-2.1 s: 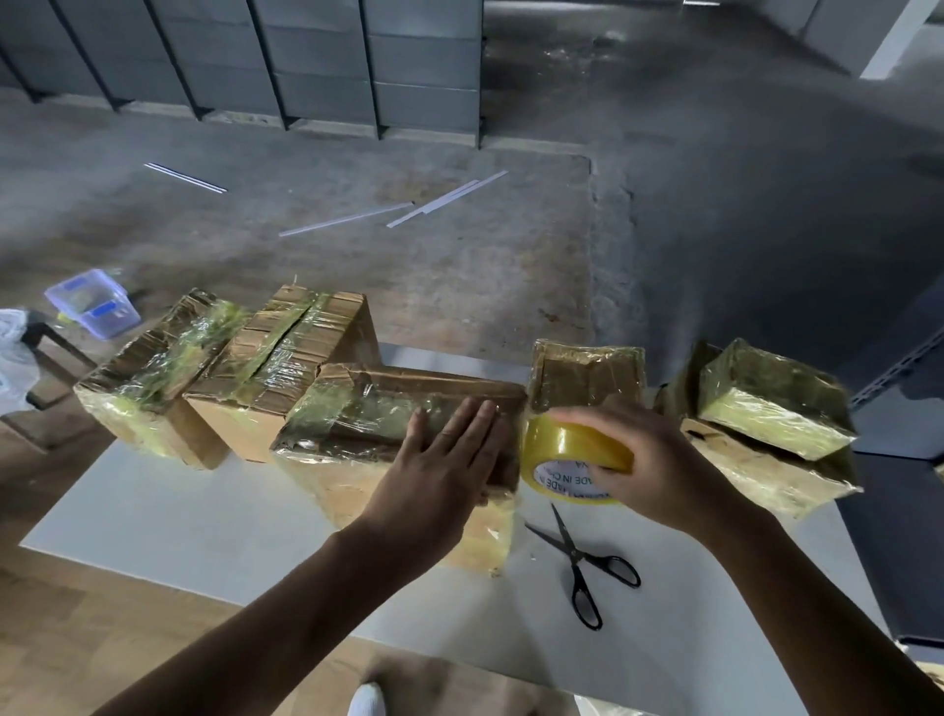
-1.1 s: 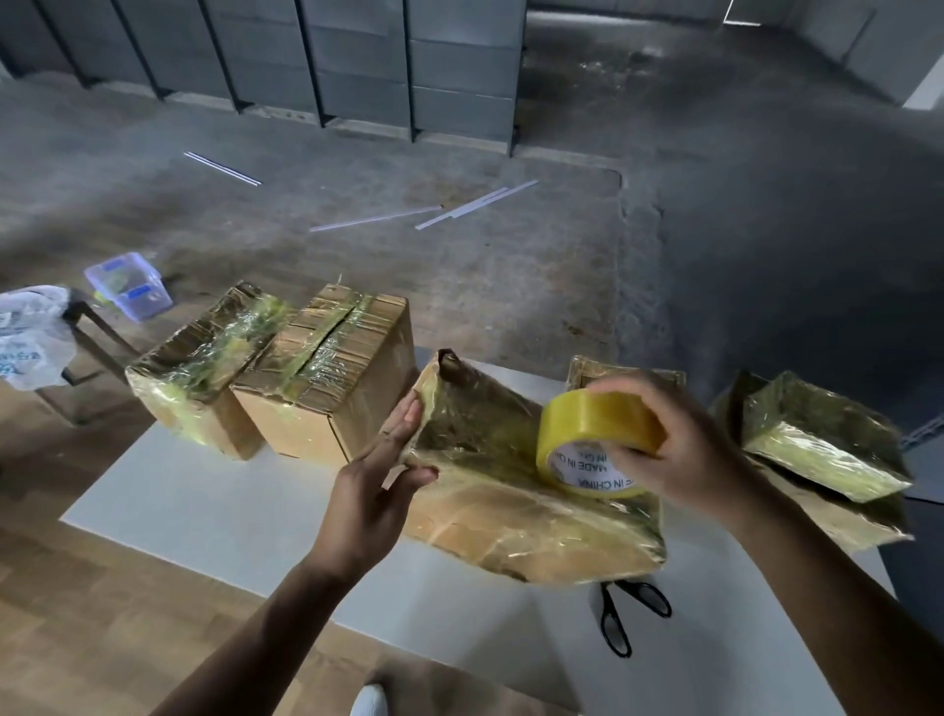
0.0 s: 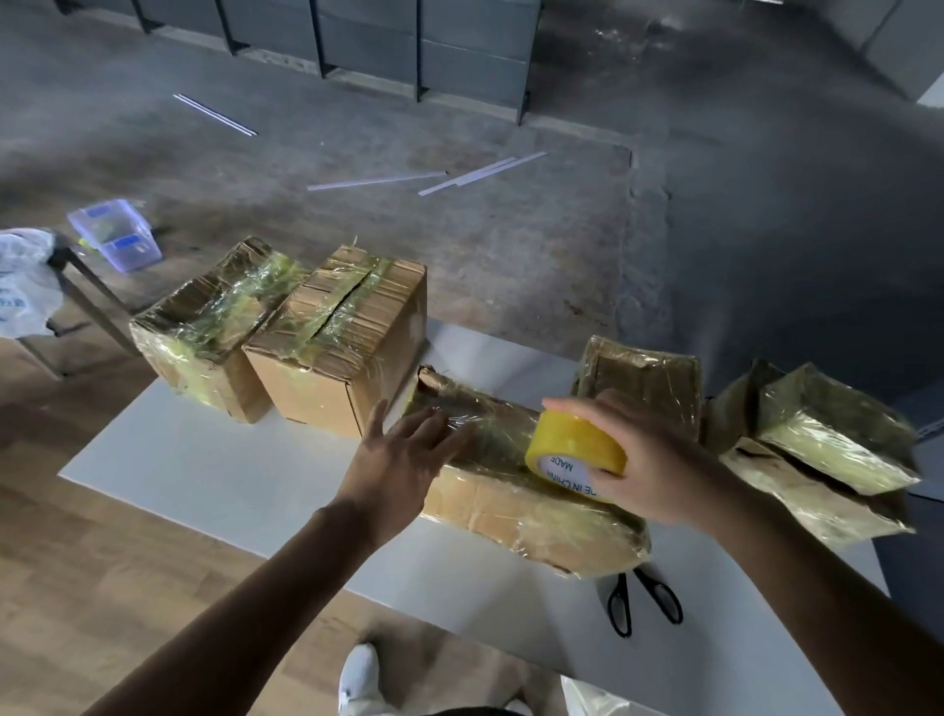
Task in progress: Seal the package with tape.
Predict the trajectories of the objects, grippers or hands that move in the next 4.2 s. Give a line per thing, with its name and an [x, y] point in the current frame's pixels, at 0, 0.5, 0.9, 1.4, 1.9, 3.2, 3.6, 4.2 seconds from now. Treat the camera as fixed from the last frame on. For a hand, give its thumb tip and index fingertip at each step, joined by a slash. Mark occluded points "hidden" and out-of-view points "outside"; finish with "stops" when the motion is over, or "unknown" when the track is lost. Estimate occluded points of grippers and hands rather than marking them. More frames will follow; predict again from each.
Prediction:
flat tape-wrapped cardboard box with white label: [516, 480] [520, 484] [528, 481] [531, 477] [533, 477] [543, 467] stops
yellow packing tape roll: [575, 456] [583, 448] [649, 468] [651, 462] [636, 462] [697, 528] [688, 529] [680, 536]
left hand: [417, 476]/[458, 425] [450, 478]/[492, 428] [474, 482]/[491, 440] [519, 491]/[538, 456] [522, 490]/[539, 469] [595, 536]/[647, 477] [588, 553]/[636, 503] [620, 540]/[669, 481]
right hand: [580, 462]/[544, 399] [593, 463]/[571, 402] [642, 456]/[594, 414] [646, 478]/[644, 419] [640, 475]/[628, 413] [687, 517]/[669, 453] [699, 533]/[676, 469] [684, 542]/[693, 498]

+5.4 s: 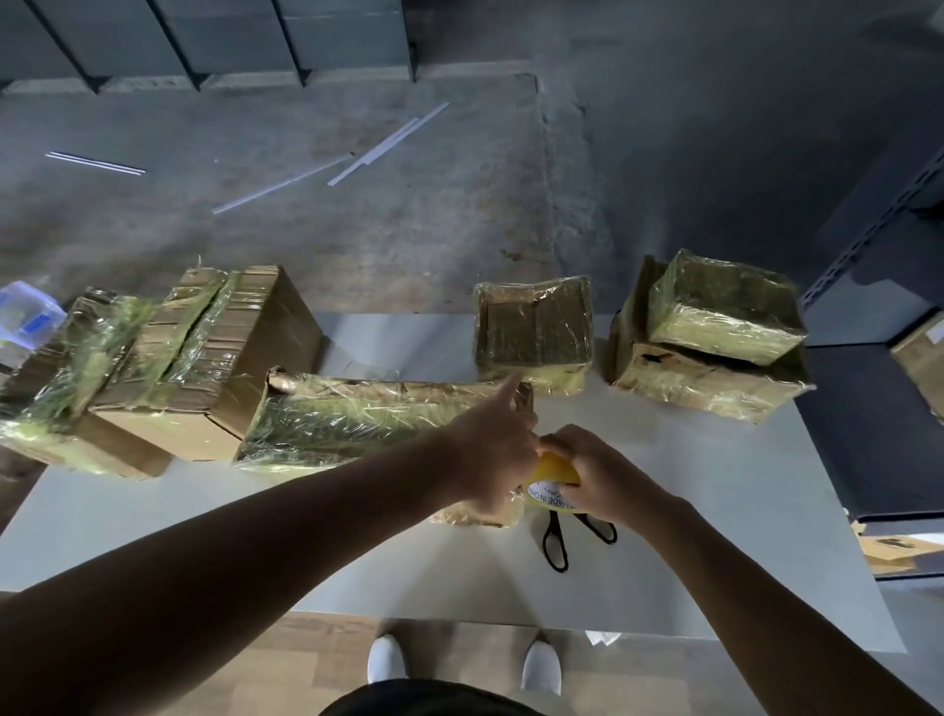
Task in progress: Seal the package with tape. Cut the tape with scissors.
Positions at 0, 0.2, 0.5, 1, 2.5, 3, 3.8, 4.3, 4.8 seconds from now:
flat tape-wrapped cardboard box with white label: [383, 435] [381, 435] [375, 445] [327, 538] [337, 509] [337, 509] [337, 509] [337, 509] [352, 515]
yellow packing tape roll: [552, 481] [552, 478] [551, 479] [503, 495] [505, 487] [513, 481] [512, 480] [500, 476] [500, 476]
black-handled scissors: [565, 524] [565, 524] [565, 524] [565, 524] [552, 504] [575, 506] [585, 495] [567, 470] [535, 447]
left hand: [500, 482]/[504, 462] [508, 492]/[526, 465] [474, 476]/[531, 427] [409, 442]/[442, 400] [495, 540]/[499, 515] [507, 526]/[515, 501] [513, 518]/[522, 499] [464, 420]/[476, 405] [405, 437]/[404, 403]
right hand: [560, 482]/[534, 446] [571, 489]/[540, 447] [560, 488]/[536, 447] [508, 471]/[500, 447] [569, 531]/[581, 504] [613, 519]/[609, 502] [592, 518]/[605, 513] [553, 494]/[578, 487] [540, 459]/[552, 464]

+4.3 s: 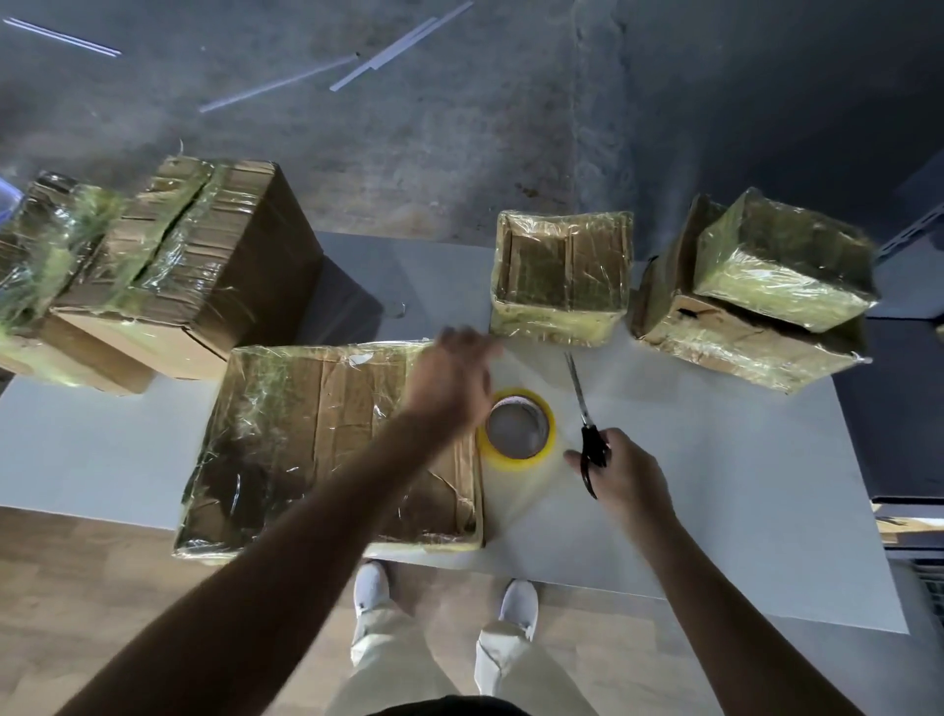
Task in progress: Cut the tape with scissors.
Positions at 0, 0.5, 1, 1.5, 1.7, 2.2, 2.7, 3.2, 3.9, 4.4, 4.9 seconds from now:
flat tape-wrapped cardboard box with white label: [336, 450] [350, 456] [328, 378] stops
yellow packing tape roll: [515, 428] [515, 428] [515, 428] [560, 399] [556, 405] [562, 385] [564, 382] [568, 384] [569, 384] [569, 384] [608, 362]
black-handled scissors: [588, 428] [555, 400] [621, 373] [622, 385] [622, 392] [638, 462] [569, 490] [528, 465] [525, 437] [516, 439] [527, 459]
left hand: [481, 365]/[496, 349] [412, 377]/[413, 340] [407, 411]/[423, 373] [605, 395]/[567, 351] [570, 406]/[561, 360] [573, 388]/[551, 351] [587, 387]/[555, 347] [591, 387]/[564, 342] [590, 380]/[561, 344] [590, 380]/[564, 343] [611, 359]/[578, 321]
right hand: [567, 450]/[594, 446] [556, 412]/[568, 420] [590, 387]/[609, 388] [594, 399]/[617, 387] [588, 406]/[614, 394] [603, 480]/[607, 478] [535, 506]/[543, 517] [491, 461]/[499, 493] [492, 436]/[491, 461] [486, 442]/[492, 466] [498, 463]/[510, 488]

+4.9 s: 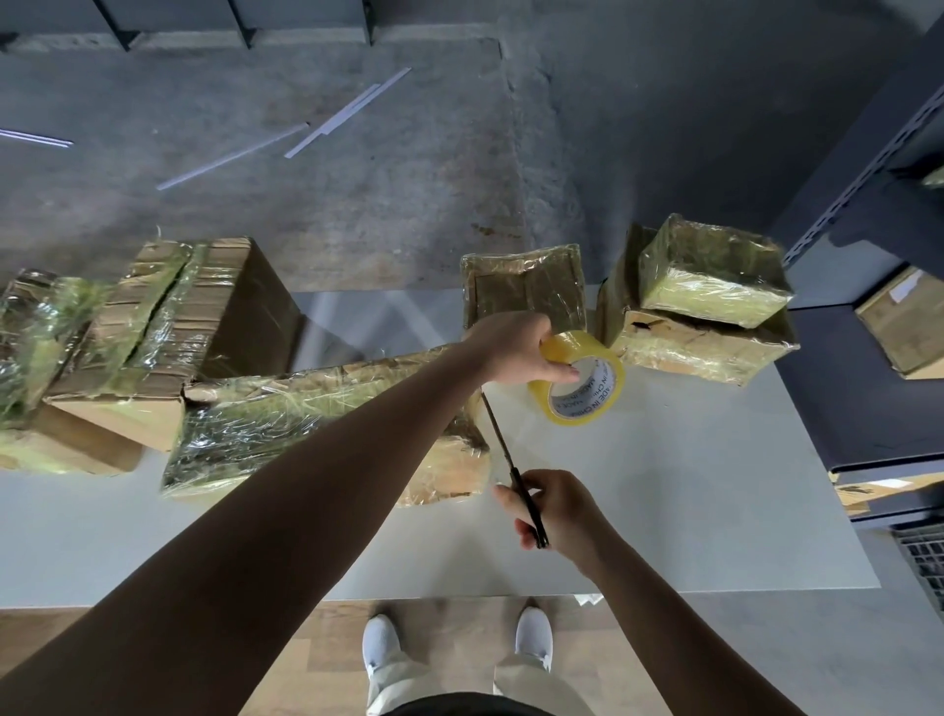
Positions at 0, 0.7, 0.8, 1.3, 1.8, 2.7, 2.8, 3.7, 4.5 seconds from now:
flat tape-wrapped cardboard box with white label: [325, 428] [325, 428] [325, 428] [325, 428] [325, 428] [325, 428] [325, 428] [339, 444] [318, 443]
yellow packing tape roll: [577, 378] [576, 370] [575, 372] [568, 382] [564, 391] [582, 427] [573, 432] stops
black-handled scissors: [516, 474] [558, 470] [555, 466] [532, 465] [521, 489] stops
left hand: [577, 375]/[544, 346] [585, 359]/[540, 342] [586, 358]/[540, 344] [583, 370]/[544, 350] [582, 371]/[543, 369] [497, 310]/[507, 304] [465, 313]/[477, 304] [323, 423]/[245, 357] [207, 434]/[205, 433]
right hand: [491, 484]/[506, 506] [556, 486]/[579, 471] [561, 483]/[575, 463] [536, 498]/[552, 463] [588, 421]/[581, 441] [593, 423]/[593, 455] [542, 401]/[536, 426] [394, 404]/[468, 346] [433, 361]/[442, 346]

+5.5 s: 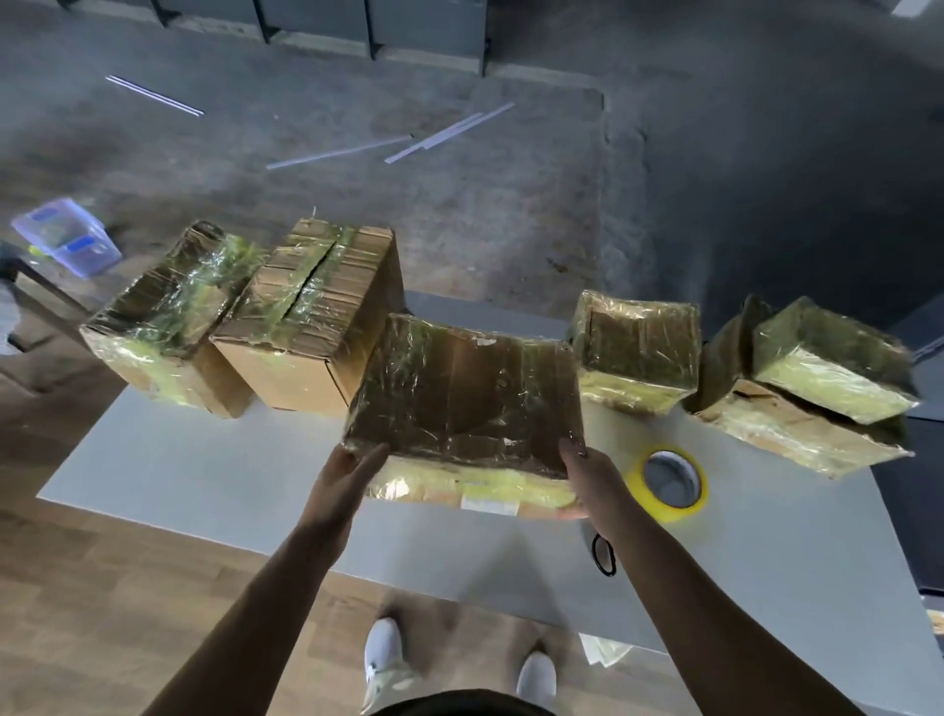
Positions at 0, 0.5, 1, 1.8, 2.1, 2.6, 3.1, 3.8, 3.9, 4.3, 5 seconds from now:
flat tape-wrapped cardboard box with white label: [469, 410] [470, 384] [477, 371] [474, 366] [474, 367] [480, 369] [477, 369] [549, 385] [553, 386] [561, 373] [602, 375]
small square tape-wrapped box: [634, 350] [634, 350] [634, 350] [634, 350] [634, 350] [641, 342] [644, 329] [572, 290] [569, 300] [576, 294] [621, 299]
left hand: [390, 439]/[386, 454] [385, 426]/[378, 421] [403, 418]/[368, 394] [384, 413]/[367, 381] [379, 407]/[366, 389] [390, 368]/[380, 381] [398, 381]/[384, 384] [487, 366]/[465, 357] [484, 349]/[468, 356] [486, 334]/[479, 345] [527, 333]/[503, 343]
right hand: [559, 440]/[559, 460] [559, 409]/[553, 442] [526, 439]/[570, 422] [514, 428]/[522, 396] [524, 412]/[534, 391] [618, 371]/[613, 343] [652, 367]/[641, 344] [594, 335]/[585, 313] [594, 352]/[579, 332] [592, 360]/[581, 330] [607, 323]/[617, 322]

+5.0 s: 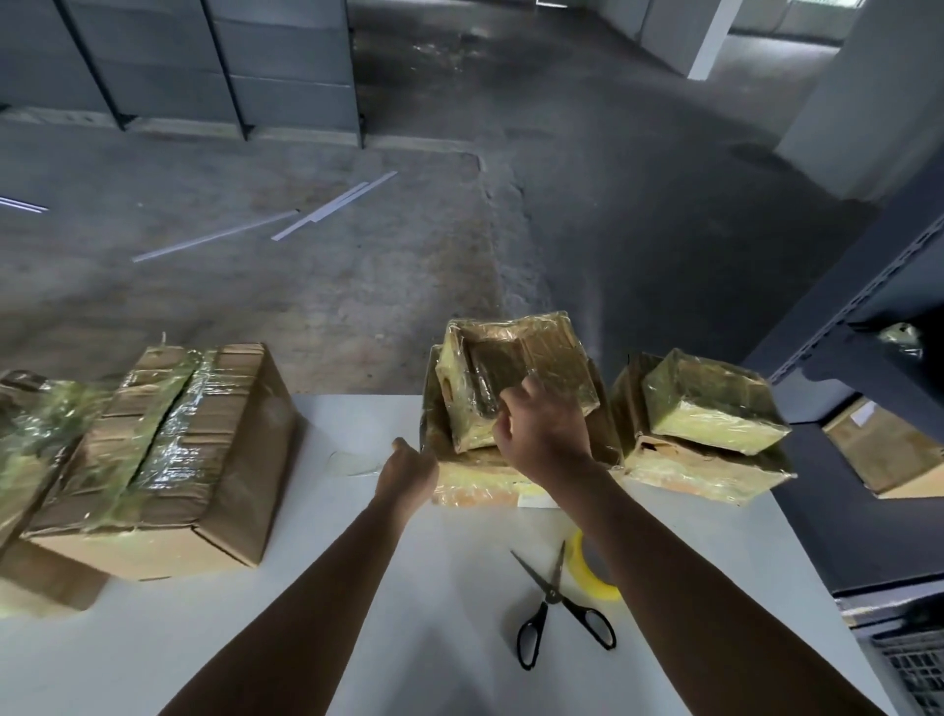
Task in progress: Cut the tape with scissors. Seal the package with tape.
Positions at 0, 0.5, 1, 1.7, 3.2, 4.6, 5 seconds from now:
yellow packing tape roll: [593, 564] [593, 564] [593, 564] [593, 564] [593, 564] [608, 555] [621, 543]
large cardboard box with taped center seam: [170, 458] [170, 458] [167, 461] [229, 499] [314, 578] [297, 572] [297, 572]
left hand: [429, 435]/[407, 445] [401, 404]/[394, 385] [176, 426]/[183, 403] [192, 563]/[213, 529] [343, 563]/[354, 508] [568, 573]/[572, 581] [580, 576]/[593, 582]
right hand: [505, 416]/[514, 411] [438, 400]/[440, 395] [231, 436]/[254, 418] [276, 497]/[303, 478] [377, 516]/[372, 494] [629, 564]/[645, 562] [640, 552]/[659, 549]

